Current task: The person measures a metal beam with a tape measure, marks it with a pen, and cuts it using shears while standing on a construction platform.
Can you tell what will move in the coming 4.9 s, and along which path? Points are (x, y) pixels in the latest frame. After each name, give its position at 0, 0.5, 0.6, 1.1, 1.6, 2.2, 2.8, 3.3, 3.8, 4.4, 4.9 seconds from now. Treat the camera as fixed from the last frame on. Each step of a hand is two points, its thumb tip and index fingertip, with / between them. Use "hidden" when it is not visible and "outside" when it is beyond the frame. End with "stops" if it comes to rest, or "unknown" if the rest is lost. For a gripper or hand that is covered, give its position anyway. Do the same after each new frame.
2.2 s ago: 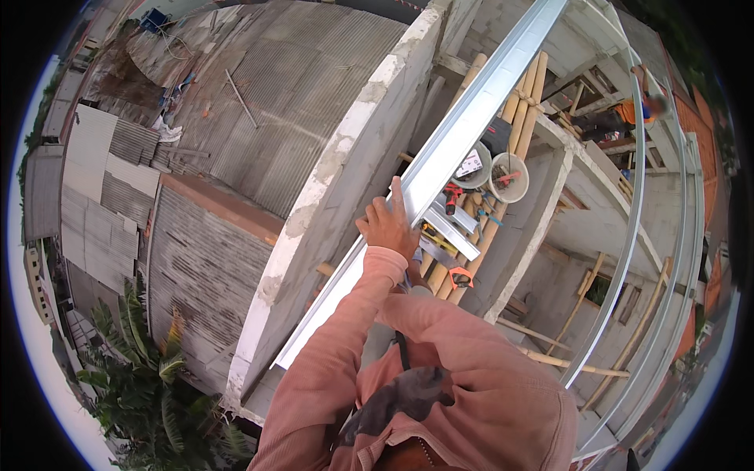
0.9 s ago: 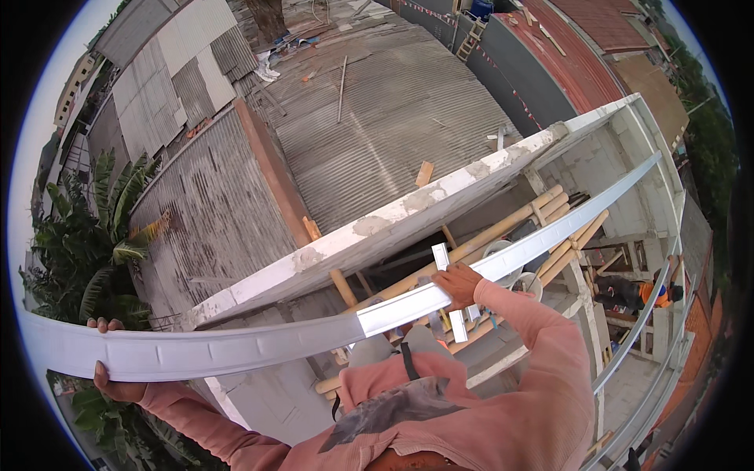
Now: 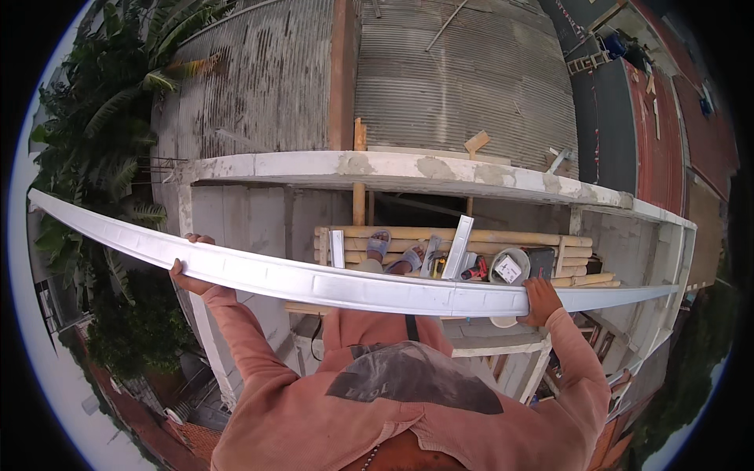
shorter silver metal channel beam: (183, 257) (115, 236) (116, 223) (595, 239) (519, 268) (577, 185) (73, 209) (144, 230) (175, 253) (101, 236) (580, 261)
longer silver metal channel beam: (542, 300) (535, 281) (524, 276) (534, 284) (532, 276) (528, 271) (536, 282) (552, 285) (547, 298) (517, 276) hidden
left hand: (179, 263)/(186, 236) (110, 261)/(113, 188) (107, 257)/(105, 159) (517, 270)/(566, 199) (483, 269)/(513, 250) (503, 237)/(554, 147) (54, 228)/(62, 152) (132, 240)/(136, 203) (167, 258)/(172, 229) (120, 292)/(80, 131) (523, 282)/(567, 231)
right hand: (521, 318)/(526, 284) (467, 289)/(470, 260) (447, 281)/(450, 253) (385, 276)/(384, 247) (371, 292)/(373, 264) (367, 263)/(372, 235) (456, 289)/(464, 256) (512, 300)/(522, 263) (509, 314)/(517, 278) (428, 280)/(432, 251) unknown

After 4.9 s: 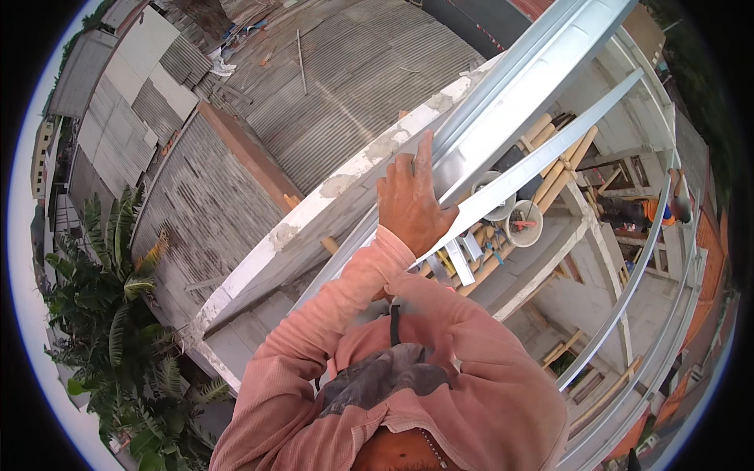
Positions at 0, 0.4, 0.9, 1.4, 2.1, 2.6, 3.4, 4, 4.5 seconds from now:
shorter silver metal channel beam: (471, 141) (478, 194) (416, 113) (93, 336) (210, 367) (174, 380) (450, 122) (471, 189) (435, 246)
longer silver metal channel beam: hidden hidden hidden (497, 183) (529, 168) (515, 190) (483, 206) (482, 221) (488, 197)
left hand: (444, 208)/(423, 133) (450, 238)/(450, 189) (380, 207)/(354, 116) (104, 342)/(94, 301) (212, 372)/(208, 350) (179, 389)/(173, 360) (434, 178)/(413, 110) (441, 227)/(445, 178) (384, 283)/(399, 250)

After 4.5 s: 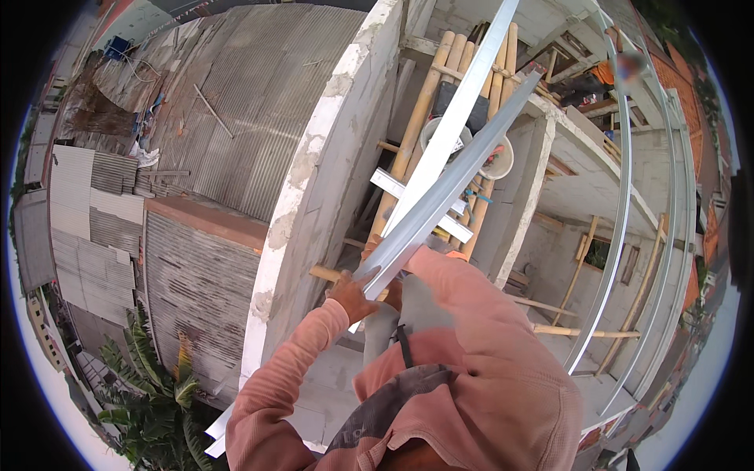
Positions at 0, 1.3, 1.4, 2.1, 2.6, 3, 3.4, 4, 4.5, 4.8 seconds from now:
shorter silver metal channel beam: (406, 241) (446, 292) (442, 294) (411, 289) (398, 277) (395, 283) (395, 280) (381, 267) (400, 269) (408, 266)
longer silver metal channel beam: (438, 153) (431, 166) (428, 166) (357, 132) (347, 134) stops
left hand: (374, 308)/(372, 264) (414, 382)/(417, 355) (419, 380)/(422, 353) (399, 374)/(401, 350) (387, 381)/(386, 356) (379, 384)/(378, 361) (383, 388)/(379, 366) (363, 398)/(347, 371) (365, 380)/(346, 352) (375, 374)/(354, 342)
right hand: (389, 266)/(375, 258) (388, 249)/(367, 242) (387, 248)/(365, 242) (310, 204)/(287, 194) (304, 212)/(279, 197) (302, 220)/(276, 197) (397, 238)/(384, 227) (387, 231)/(377, 231) (421, 222)/(405, 224) (430, 218)/(417, 221)

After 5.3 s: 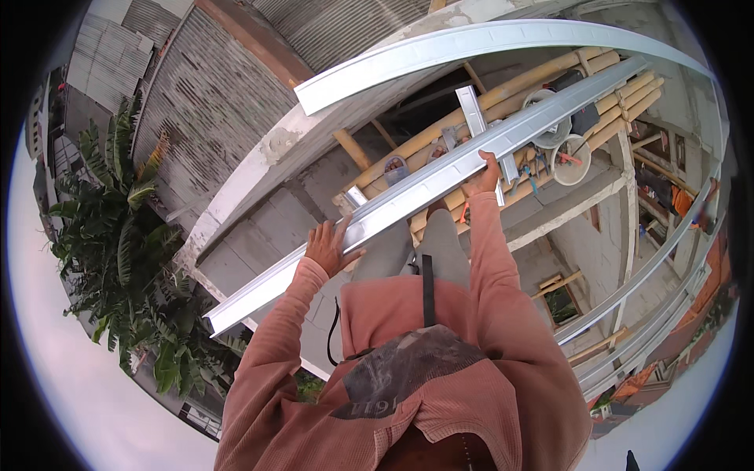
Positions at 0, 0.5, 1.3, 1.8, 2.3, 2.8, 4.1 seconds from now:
shorter silver metal channel beam: (424, 188) (408, 159) (405, 122) (414, 116) (451, 81) stops
longer silver metal channel beam: (483, 35) (483, 35) (483, 35) (483, 35) (483, 35) (523, 45) (445, 161)
left hand: (361, 254)/(344, 214) (357, 213)/(340, 183) (367, 145)/(362, 132) (369, 141)/(362, 134) (397, 170)/(394, 172) (386, 105)/(376, 62) (278, 233)/(301, 237)
right hand: (481, 151)/(469, 139) (437, 122)/(437, 118) (441, 132)/(444, 130) (447, 168)/(450, 157) (509, 72)/(507, 84) (480, 45)/(478, 53) (564, 102)/(544, 101)

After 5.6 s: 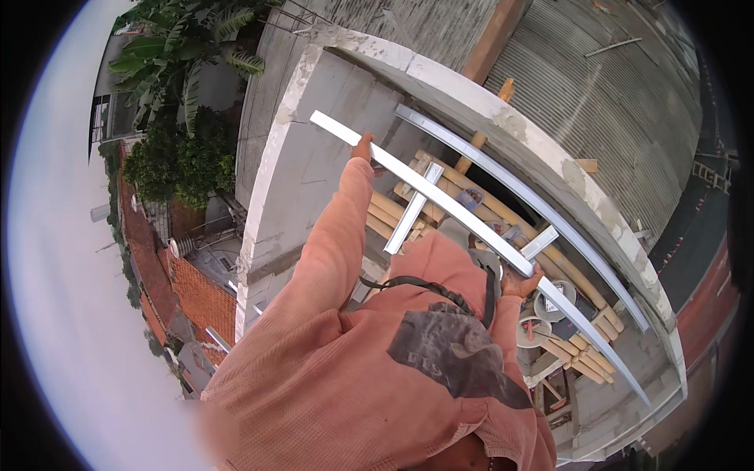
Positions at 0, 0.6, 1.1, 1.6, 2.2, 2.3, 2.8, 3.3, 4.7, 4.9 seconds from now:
longer silver metal channel beam: (489, 235) (545, 282) (564, 292) (583, 283) (596, 296) (599, 309) (530, 360) (495, 378) (505, 381) (489, 371)
left hand: (371, 134)/(371, 142) (352, 118)/(356, 122) (394, 125)/(402, 133) (449, 115)/(451, 122) (559, 222)/(547, 216) (562, 244)/(547, 242) (544, 143)/(560, 106) (530, 126)/(558, 105) (524, 100)/(557, 89) (525, 149)/(542, 134)
right hand: (537, 265)/(526, 254) (525, 252)/(520, 247) (559, 273)/(554, 267) (592, 268)/(572, 269) (574, 248)/(551, 253) (581, 259)/(558, 265) (531, 343)/(516, 360) (492, 361)/(482, 380) (449, 346)/(445, 363) (434, 337)/(430, 356)

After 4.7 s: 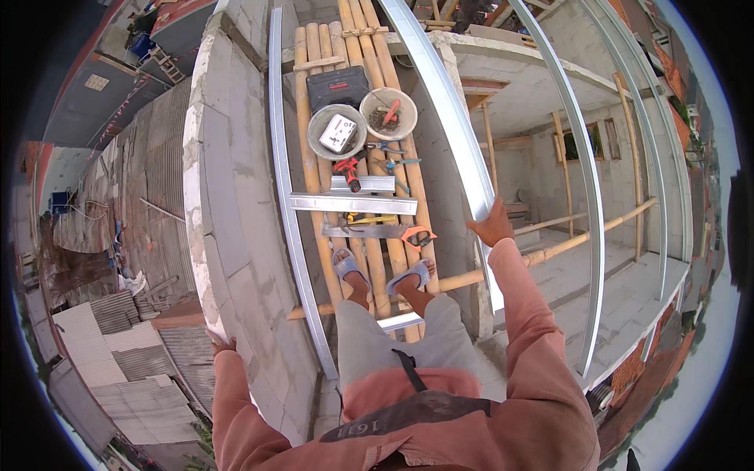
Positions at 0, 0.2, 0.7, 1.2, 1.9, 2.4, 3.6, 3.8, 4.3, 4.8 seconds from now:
longer silver metal channel beam: (445, 106) (460, 127) (461, 132) (458, 162) (479, 213) (467, 222) (462, 243) stops
left hand: (233, 340)/(202, 329) (250, 332)/(232, 324) (406, 85)/(420, 98) (437, 122)/(426, 136) (456, 168)/(454, 176) (459, 192)/(455, 193) (445, 202)/(440, 202) (448, 207)/(441, 207) (444, 242)/(439, 245) (354, 334)/(335, 309)
right hand: (470, 222)/(495, 200) (477, 241)/(503, 219) (461, 275)/(489, 254) (478, 383)/(502, 364) (482, 369)/(501, 352) (474, 356)/(491, 342) (443, 319)/(441, 321) (462, 321)/(449, 325) (440, 320)/(450, 315) (383, 382)/(379, 375)

